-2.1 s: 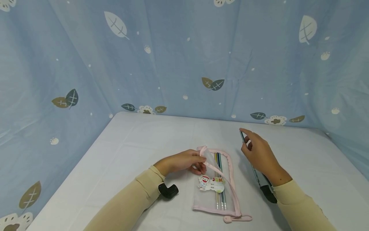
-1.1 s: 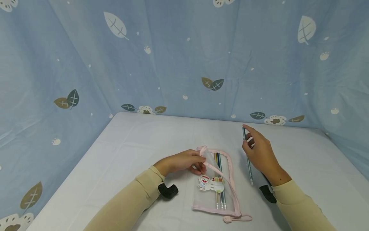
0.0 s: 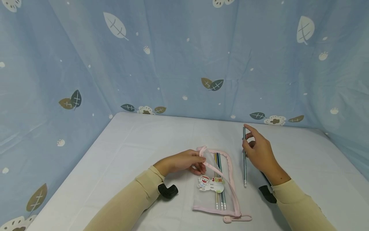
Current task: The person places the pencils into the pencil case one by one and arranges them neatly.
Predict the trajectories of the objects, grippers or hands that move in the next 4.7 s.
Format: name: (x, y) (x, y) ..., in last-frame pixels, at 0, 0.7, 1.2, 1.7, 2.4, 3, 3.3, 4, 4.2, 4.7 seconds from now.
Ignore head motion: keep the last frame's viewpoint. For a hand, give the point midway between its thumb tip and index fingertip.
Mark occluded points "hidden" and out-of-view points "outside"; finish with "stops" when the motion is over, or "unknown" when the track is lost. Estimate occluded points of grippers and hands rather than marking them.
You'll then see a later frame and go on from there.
teal striped pencil: (244, 157) (240, 158) (234, 159) (230, 165) (228, 171) (227, 177) (226, 178) stops
right hand: (244, 133) (242, 133) (238, 135) (231, 142) (227, 148) (223, 153) (222, 157) (221, 159) stops

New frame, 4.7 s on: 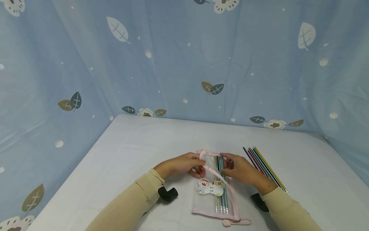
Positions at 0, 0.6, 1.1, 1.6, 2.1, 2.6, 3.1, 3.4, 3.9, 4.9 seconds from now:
dark blue striped pencil: (258, 167) (258, 167) (258, 167) (258, 168) (258, 169) (258, 169) (257, 170) (254, 171) (255, 167) (247, 157)
right hand: (220, 164) (218, 165) (221, 161) (231, 156) (239, 154) (244, 154) (245, 157) (245, 159) (244, 153) (247, 137)

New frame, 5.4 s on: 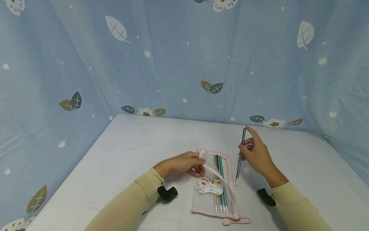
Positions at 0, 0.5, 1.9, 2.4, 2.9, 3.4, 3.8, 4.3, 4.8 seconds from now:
dark blue striped pencil: (240, 157) (233, 162) (226, 181) stops
right hand: (243, 136) (234, 141) (221, 161) (221, 163) (219, 164) (221, 160) (229, 155) (237, 151) (244, 150)

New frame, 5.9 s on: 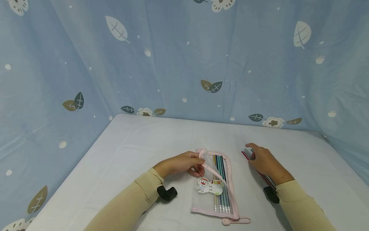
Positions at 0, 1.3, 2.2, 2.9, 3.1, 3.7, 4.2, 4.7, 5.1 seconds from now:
red striped pencil: (259, 171) (259, 162) (250, 155) (237, 159) (234, 161) (232, 164) (230, 171) (227, 176) (228, 177)
right hand: (248, 155) (247, 146) (249, 133) (240, 136) (237, 138) (233, 141) (228, 148) (225, 153) (225, 154)

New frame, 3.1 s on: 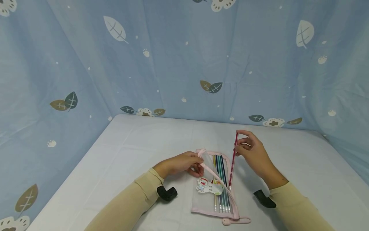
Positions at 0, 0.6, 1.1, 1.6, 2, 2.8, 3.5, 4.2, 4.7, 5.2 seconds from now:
red striped pencil: (233, 162) (231, 165) (228, 172) (226, 177) (227, 178) (227, 183) (226, 184) (226, 181) stops
right hand: (236, 138) (232, 142) (227, 149) (224, 154) (224, 155) (222, 161) (221, 164) (220, 160) (237, 158) (246, 157)

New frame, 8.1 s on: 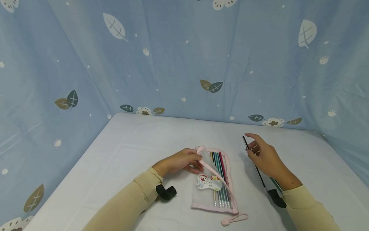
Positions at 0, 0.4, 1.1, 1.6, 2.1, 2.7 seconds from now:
black striped pencil: (255, 164) (252, 163) (243, 162) (237, 161) (232, 167) (229, 173)
right hand: (247, 143) (249, 140) (246, 138) (244, 138) (236, 144) (230, 150)

